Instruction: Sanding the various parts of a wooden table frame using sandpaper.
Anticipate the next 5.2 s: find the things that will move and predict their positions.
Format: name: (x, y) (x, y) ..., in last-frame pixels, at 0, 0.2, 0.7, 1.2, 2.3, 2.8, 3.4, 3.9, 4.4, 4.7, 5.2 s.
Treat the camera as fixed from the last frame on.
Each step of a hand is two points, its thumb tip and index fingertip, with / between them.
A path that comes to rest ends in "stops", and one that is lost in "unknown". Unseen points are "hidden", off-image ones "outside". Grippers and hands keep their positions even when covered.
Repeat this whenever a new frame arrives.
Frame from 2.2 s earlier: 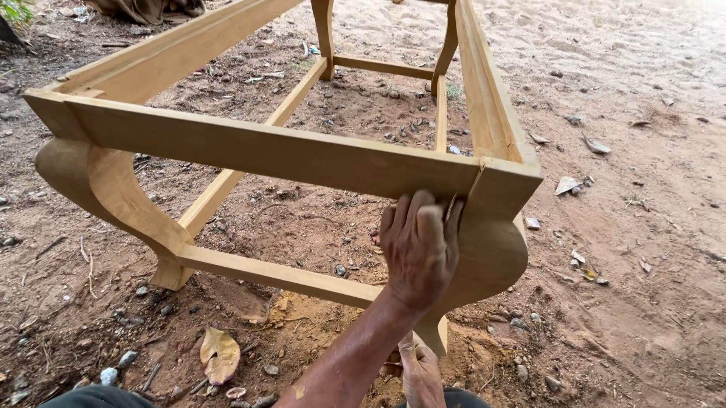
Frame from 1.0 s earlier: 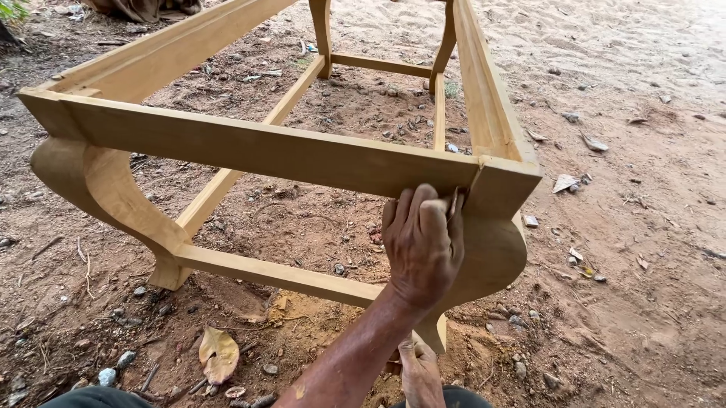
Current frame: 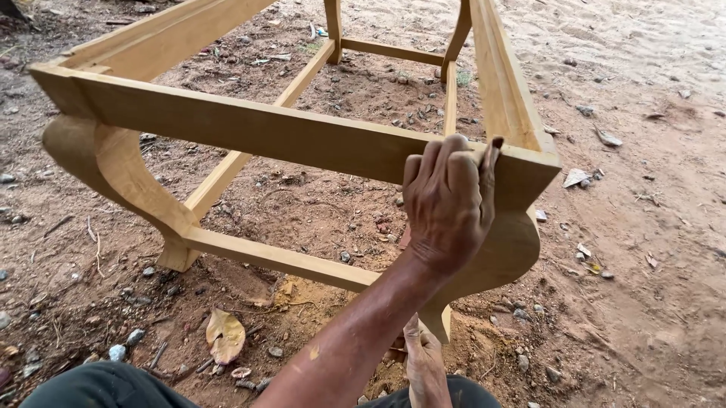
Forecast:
small folded piece of red-brown sandpaper: (492, 153) (454, 216) (356, 369) (363, 346) (492, 200) (498, 191) (476, 183) (475, 191) (472, 185) (485, 181) (473, 178)
left hand: (490, 164)/(473, 180) (446, 216)/(441, 225) (356, 363)/(349, 361) (342, 342)/(346, 338) (293, 233)/(280, 210) (292, 163)/(255, 104) (286, 157)/(255, 107) (278, 154)/(248, 101) stops
right hand: (413, 319)/(389, 331) (414, 320)/(391, 329) (374, 354)/(382, 331) (372, 347)/(378, 330) (475, 182)/(483, 207) (489, 172)/(491, 200) (474, 164)/(463, 197) (474, 169)/(467, 196) (474, 161)/(471, 187) (484, 154)/(479, 185) (470, 156)/(471, 185)

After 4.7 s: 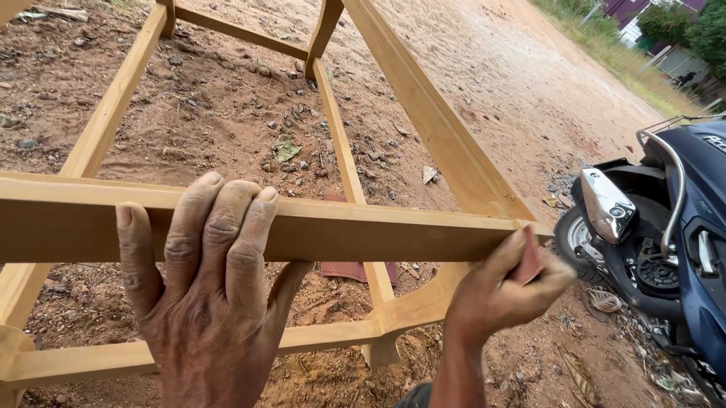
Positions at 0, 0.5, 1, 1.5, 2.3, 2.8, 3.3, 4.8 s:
small folded piece of red-brown sandpaper: (528, 256) (522, 257) (515, 260) (524, 254) (520, 259) (487, 279) (534, 255) (542, 251)
right hand: (521, 229)/(518, 257) (517, 235)/(518, 262) (519, 235)/(513, 262) (521, 232)/(521, 260) (514, 236)/(515, 259) (478, 269)/(481, 280) (514, 238)/(517, 263) (521, 234)/(531, 253)

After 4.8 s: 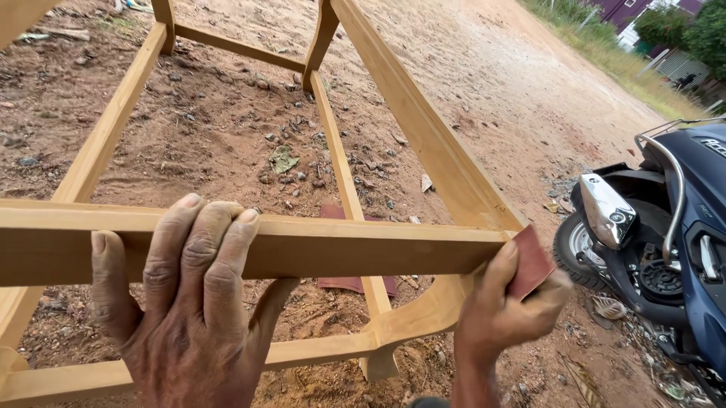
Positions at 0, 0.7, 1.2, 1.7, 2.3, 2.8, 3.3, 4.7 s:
small folded piece of red-brown sandpaper: (529, 262) (615, 224) (526, 221) (521, 211) (518, 205) (528, 223) (504, 200) (513, 199)
right hand: (507, 245)/(518, 264) (589, 210)/(610, 219) (514, 222)/(528, 221) (507, 228)/(524, 221) (506, 226)/(523, 223) (509, 230)/(528, 232) (502, 215)/(521, 220) (509, 212)/(529, 225)

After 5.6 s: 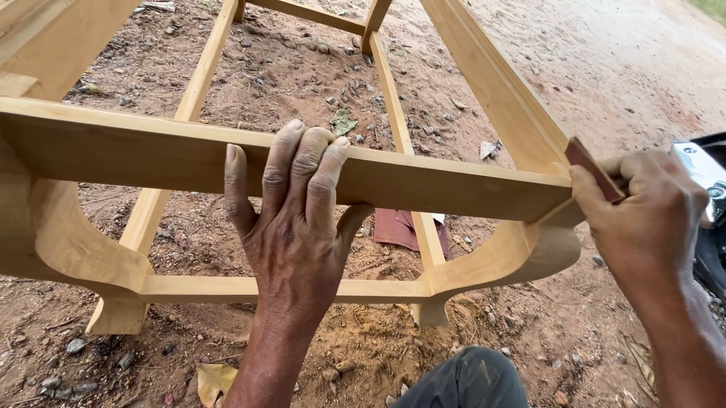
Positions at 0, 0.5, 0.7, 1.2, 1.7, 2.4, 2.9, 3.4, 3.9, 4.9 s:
small folded piece of red-brown sandpaper: (592, 169) (580, 149) (597, 157) (583, 151) (591, 157) (580, 153) (587, 172) (573, 146) (593, 161) (473, 373)
left hand: (372, 203)/(343, 144) (377, 203)/(339, 142) (374, 205)/(342, 141) (374, 201)/(342, 143) (378, 202)/(340, 143) (378, 203)/(339, 143) (379, 201)/(341, 142) (381, 201)/(343, 143) (383, 206)/(343, 144) (457, 359)/(410, 301)
right hand: (581, 168)/(602, 173) (573, 163)/(596, 174) (578, 163)/(601, 173) (573, 162)/(592, 167) (580, 166)/(599, 173) (571, 165)/(593, 174) (576, 168)/(593, 176) (568, 158)/(586, 163) (580, 164)/(598, 179) (479, 396)/(471, 389)

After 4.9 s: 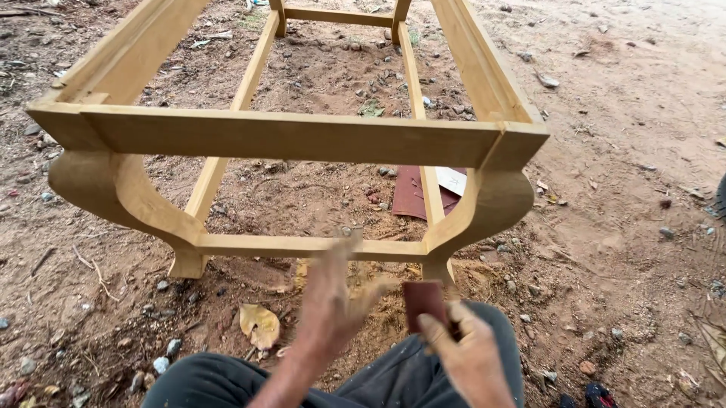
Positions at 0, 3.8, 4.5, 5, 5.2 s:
small folded piece of red-brown sandpaper: (424, 305) (359, 312) (388, 327) (410, 307) (422, 274)
left hand: (385, 279)/(352, 236) (357, 297)/(353, 296) (371, 320)/(377, 312) (408, 299)/(404, 307) (424, 282)/(422, 290)
right hand: (423, 321)/(425, 320) (672, 234)/(652, 229) (403, 342)/(412, 311) (394, 344)/(418, 283) (442, 291)/(438, 271)

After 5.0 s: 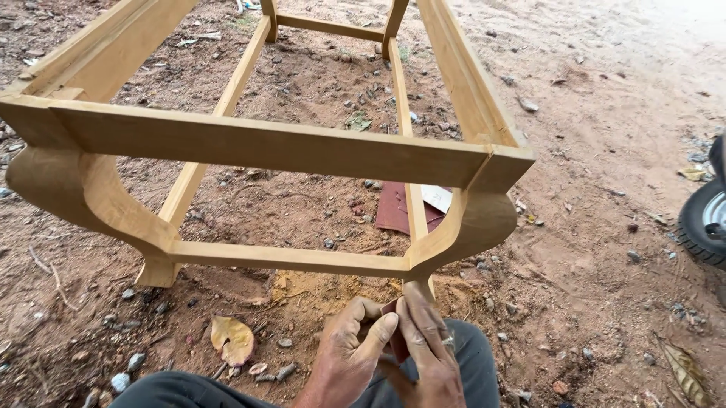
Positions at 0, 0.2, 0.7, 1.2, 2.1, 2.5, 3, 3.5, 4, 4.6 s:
small folded piece of red-brown sandpaper: (394, 326) (407, 293) (578, 146) (503, 152) (533, 156) hidden hidden hidden hidden (389, 139)
left hand: (392, 318)/(387, 326) (410, 302)/(408, 310) (382, 105)/(344, 110) (393, 169)/(333, 152) (396, 168)/(348, 144) (374, 170)/(365, 134) (224, 160)/(177, 118) (58, 149)/(18, 137) (70, 157)/(30, 143) (42, 203)/(92, 193)
right hand: (376, 363)/(403, 302) (426, 310)/(423, 290) (580, 146)/(581, 140) (500, 182)/(503, 164) (539, 180)/(542, 165) (467, 178)/(478, 151) (313, 181)/(307, 169) (295, 170)/(299, 141) (32, 127)/(13, 108) (387, 133)/(403, 143)

